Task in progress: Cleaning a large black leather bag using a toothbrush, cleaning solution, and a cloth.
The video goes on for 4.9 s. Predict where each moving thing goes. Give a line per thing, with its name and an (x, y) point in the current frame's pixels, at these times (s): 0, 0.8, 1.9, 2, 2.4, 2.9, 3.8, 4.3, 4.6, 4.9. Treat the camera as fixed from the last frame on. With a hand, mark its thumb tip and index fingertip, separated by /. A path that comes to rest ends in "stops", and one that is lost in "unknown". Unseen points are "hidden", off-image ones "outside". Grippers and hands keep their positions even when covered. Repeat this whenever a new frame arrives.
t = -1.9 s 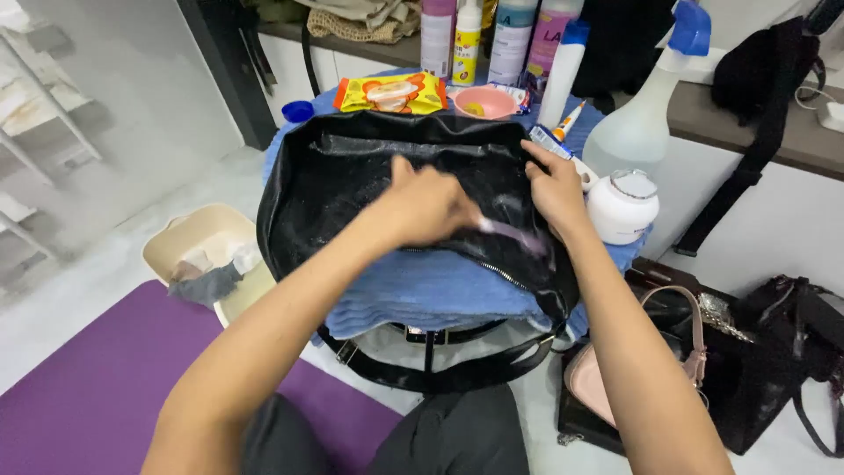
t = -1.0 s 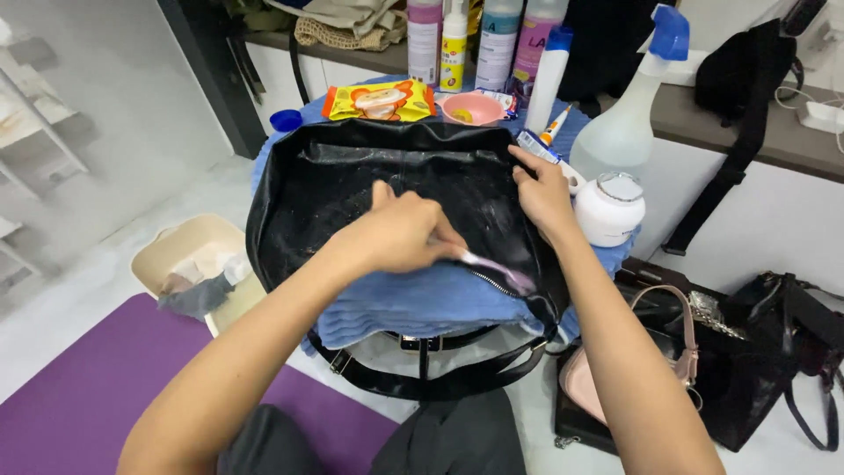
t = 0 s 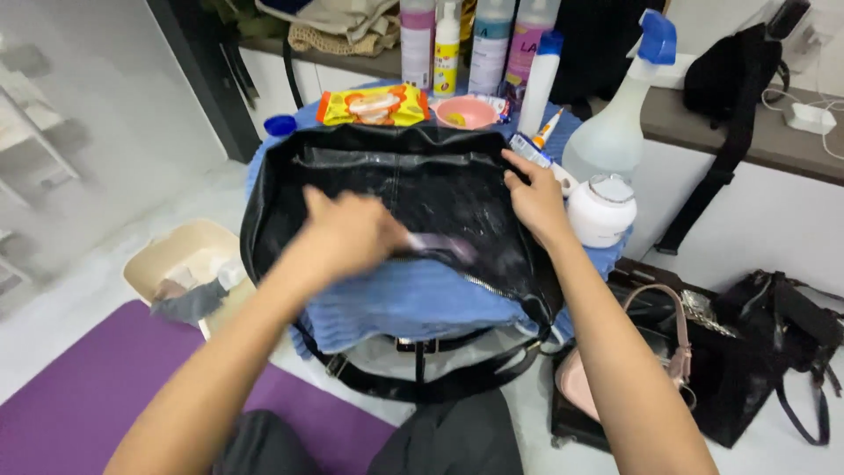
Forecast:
pink and white toothbrush: (422, 241) (400, 191) (470, 208) (471, 208) (459, 181) (440, 173) (487, 167) (459, 162) (441, 163) (426, 163)
left hand: (394, 238)/(394, 246) (381, 195)/(371, 197) (449, 204)/(446, 201) (451, 205)/(449, 202) (445, 179)/(435, 178) (416, 175)/(419, 182) (462, 180)/(466, 188) (434, 167)/(440, 177) (427, 165)/(431, 172) (423, 173)/(427, 180)
right hand: (508, 171)/(502, 148) (525, 176)/(518, 142) (526, 177)/(520, 144) (526, 178)/(520, 146) (527, 176)/(524, 143) (525, 176)/(520, 146) stops

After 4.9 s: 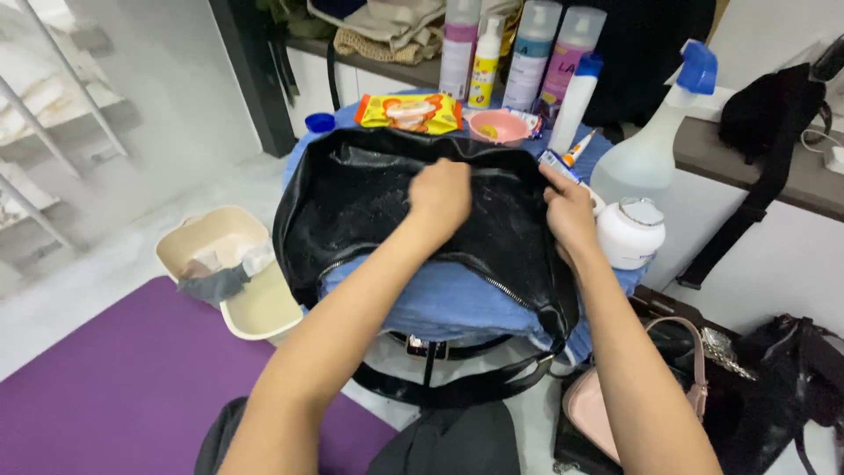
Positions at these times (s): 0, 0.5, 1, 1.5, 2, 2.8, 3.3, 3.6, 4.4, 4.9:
pink and white toothbrush: (453, 172) (428, 171) (444, 176) (460, 180) (487, 210) (462, 201) (470, 230) (413, 195) (421, 219) (456, 252)
left hand: (449, 182)/(451, 189) (409, 183)/(409, 184) (420, 188)/(421, 186) (440, 193)/(439, 200) (466, 219)/(467, 219) (435, 218)/(439, 219) (452, 238)/(450, 238) (393, 207)/(396, 201) (397, 232)/(397, 229) (428, 263)/(432, 264)

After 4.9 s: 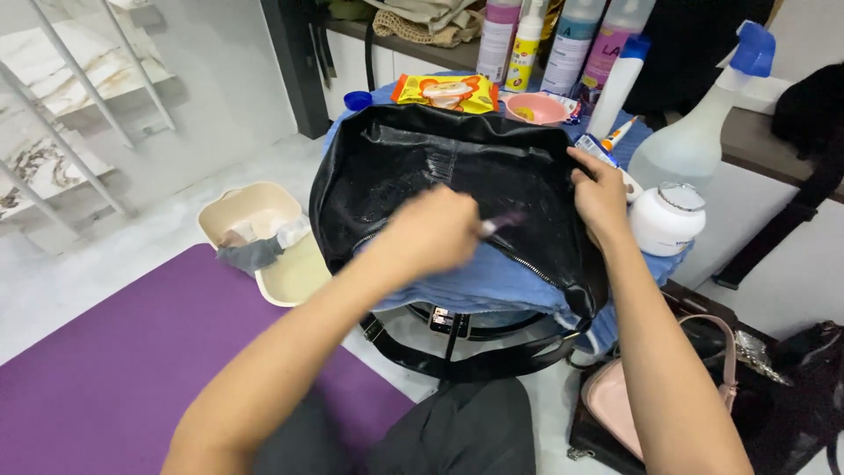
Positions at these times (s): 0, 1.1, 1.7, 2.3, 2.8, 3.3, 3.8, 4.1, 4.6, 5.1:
pink and white toothbrush: (487, 228) hidden (457, 220) (495, 263) (446, 234) (370, 210) (382, 209) (352, 187) (408, 207) (409, 199)
left hand: (459, 237)/(462, 240) (409, 220)/(411, 224) (424, 240)/(427, 248) (460, 290)/(467, 289) (420, 253)/(425, 260) (355, 226)/(349, 233) (365, 225)/(366, 224) (339, 196)/(336, 195) (389, 221)/(384, 223) (391, 203)/(384, 205)

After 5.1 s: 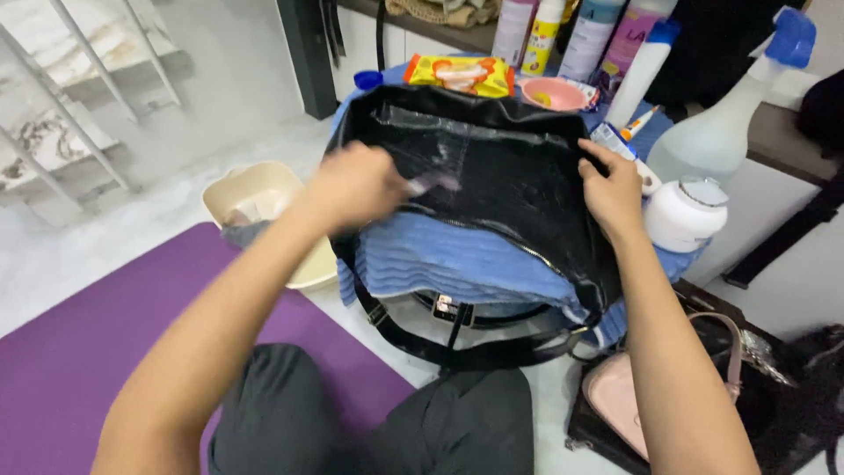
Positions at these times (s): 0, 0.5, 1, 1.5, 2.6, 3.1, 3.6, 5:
pink and white toothbrush: (415, 187) (356, 143) (412, 178) (442, 191) (401, 142) (354, 129) (340, 134) (335, 144)
left hand: (396, 191)/(389, 193) (343, 148)/(338, 149) (397, 187)/(398, 185) (420, 197)/(430, 191) (385, 147)/(381, 146) (343, 131)/(337, 136) (330, 137)/(323, 146) (324, 162)/(324, 164)

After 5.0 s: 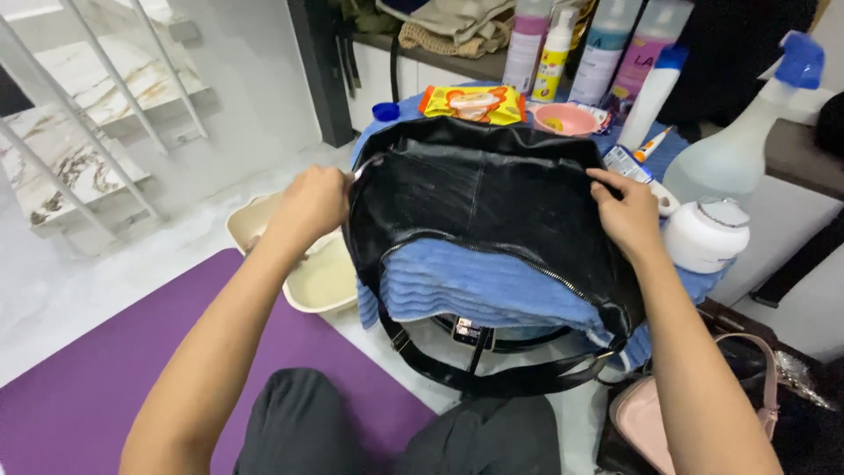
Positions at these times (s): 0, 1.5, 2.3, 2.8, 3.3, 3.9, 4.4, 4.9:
pink and white toothbrush: (356, 174) (406, 224) (340, 203) (388, 245) (343, 242) (340, 254) (332, 259) (370, 291)
left hand: (346, 192)/(345, 194) (379, 238)/(394, 237) (327, 222)/(335, 227) (363, 270)/(379, 255) (336, 274)/(338, 269) (327, 295)/(337, 270) (326, 285)/(333, 272) (366, 328)/(366, 300)

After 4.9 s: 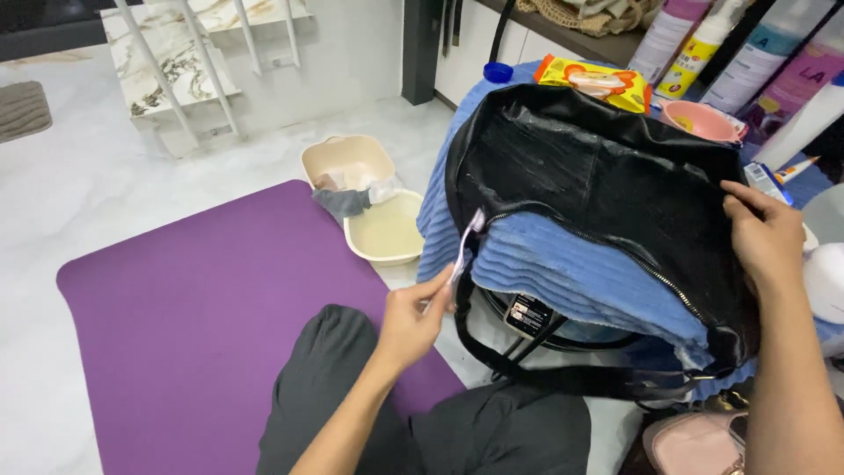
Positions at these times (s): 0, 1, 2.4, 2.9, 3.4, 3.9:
pink and white toothbrush: (459, 260) (497, 254) (679, 123) (740, 179) (771, 237) (797, 228)
large black leather bag: (599, 179) (596, 190) (595, 196) (577, 196) (573, 193) (572, 190)
left hand: (447, 295)/(452, 267) (473, 277)/(489, 251) (637, 152)/(669, 121) (756, 166)/(768, 130) (802, 225)/(789, 210) (810, 216)/(816, 217)
right hand: (733, 205)/(729, 188) (732, 206)/(726, 191) (727, 214)/(721, 195) (722, 214)/(714, 200) (700, 217)/(693, 210) (700, 213)/(701, 201)

